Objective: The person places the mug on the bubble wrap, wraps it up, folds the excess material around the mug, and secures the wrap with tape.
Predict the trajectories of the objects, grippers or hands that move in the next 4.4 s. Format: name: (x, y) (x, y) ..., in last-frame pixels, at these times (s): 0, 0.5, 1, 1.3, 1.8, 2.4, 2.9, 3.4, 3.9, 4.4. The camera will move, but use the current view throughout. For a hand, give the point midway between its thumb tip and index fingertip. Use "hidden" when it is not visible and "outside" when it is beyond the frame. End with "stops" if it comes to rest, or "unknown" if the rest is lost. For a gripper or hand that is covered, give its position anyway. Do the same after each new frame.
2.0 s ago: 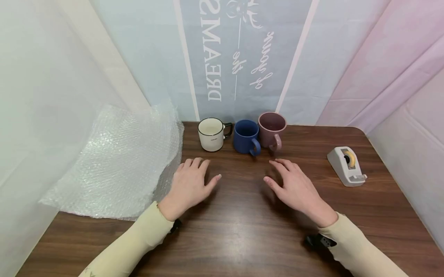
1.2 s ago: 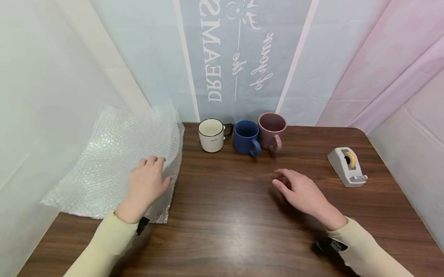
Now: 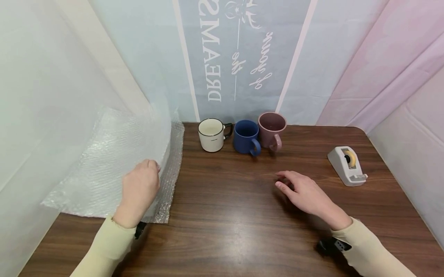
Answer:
clear bubble wrap sheet: (123, 158) (137, 153) (167, 156) (193, 159) (222, 174) (242, 184) (255, 183) (259, 188) (258, 189) (255, 187)
left hand: (156, 170) (169, 165) (198, 185) (215, 209) (223, 244) (224, 249) (211, 225) (208, 214) (202, 180) (206, 192)
right hand: (280, 180) (280, 181) (279, 180) (280, 179) (293, 159) (306, 180) (324, 201) (322, 211) (321, 189) (295, 187)

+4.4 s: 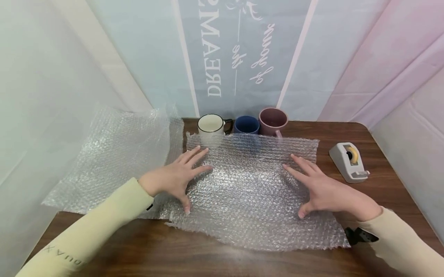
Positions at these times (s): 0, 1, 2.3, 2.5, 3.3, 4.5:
clear bubble wrap sheet: (253, 192) (248, 197) (239, 197) (239, 196) (247, 197) hidden
mauve mug: (273, 125) (273, 125) (271, 127) (271, 127) (274, 127) (255, 156)
right hand: (295, 191) (291, 194) (284, 135) (280, 138) (290, 135) (280, 176)

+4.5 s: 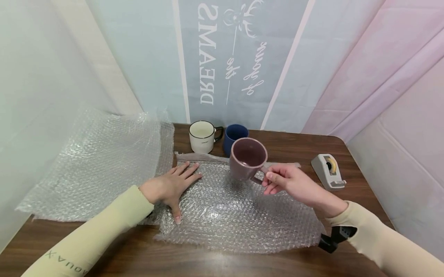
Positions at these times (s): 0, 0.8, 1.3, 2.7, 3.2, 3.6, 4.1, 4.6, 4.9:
mauve mug: (247, 160) (237, 181) stops
right hand: (270, 181) (260, 200) (262, 202) (269, 211) (268, 210) (268, 209) (269, 210) (287, 206) (304, 211)

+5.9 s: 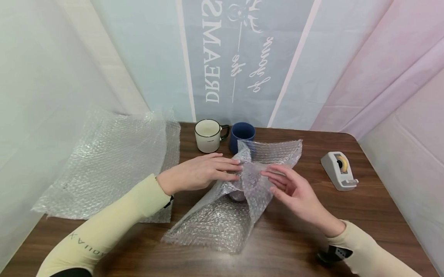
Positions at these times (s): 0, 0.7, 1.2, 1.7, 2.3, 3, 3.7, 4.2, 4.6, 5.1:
clear bubble wrap sheet: (237, 195) (236, 195) (236, 195) (237, 195) (236, 195) (237, 195) (245, 189) (249, 185) (253, 183) (253, 182)
left hand: (230, 175) (233, 163) (229, 171) (217, 194) (203, 221) (185, 224) (201, 197) (223, 170) (241, 161) (244, 162)
right hand: (273, 179) (260, 186) (257, 190) (256, 191) (255, 191) (255, 191) (254, 191) (252, 192) (254, 198) (261, 188)

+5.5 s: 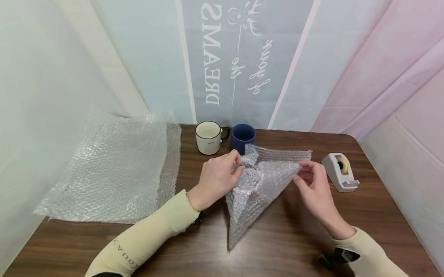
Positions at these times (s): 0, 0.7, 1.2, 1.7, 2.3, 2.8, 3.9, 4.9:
clear bubble wrap sheet: (255, 184) (257, 184) (258, 180) (257, 182) (253, 186) (249, 187) (243, 188) (245, 187)
left hand: (243, 166) (243, 167) (243, 170) (240, 182) (243, 185) unknown
right hand: (302, 171) (302, 157) (305, 160) (295, 163) (280, 167) (267, 172) (239, 181) (244, 179)

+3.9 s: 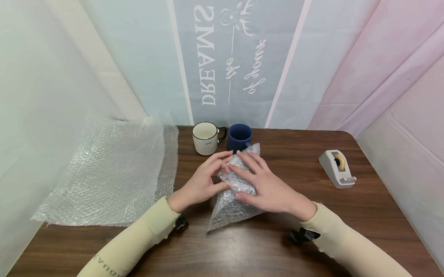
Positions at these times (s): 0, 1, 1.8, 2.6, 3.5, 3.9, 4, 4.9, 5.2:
clear bubble wrap sheet: (239, 188) (241, 187) (248, 186) (254, 184) (262, 183) stops
left hand: (233, 181) (233, 170) (246, 191) (253, 177) (259, 178) (264, 184) stops
right hand: (236, 181) (241, 179) (253, 186) (261, 186) (277, 179) (315, 167) (325, 166) (349, 172) (351, 176)

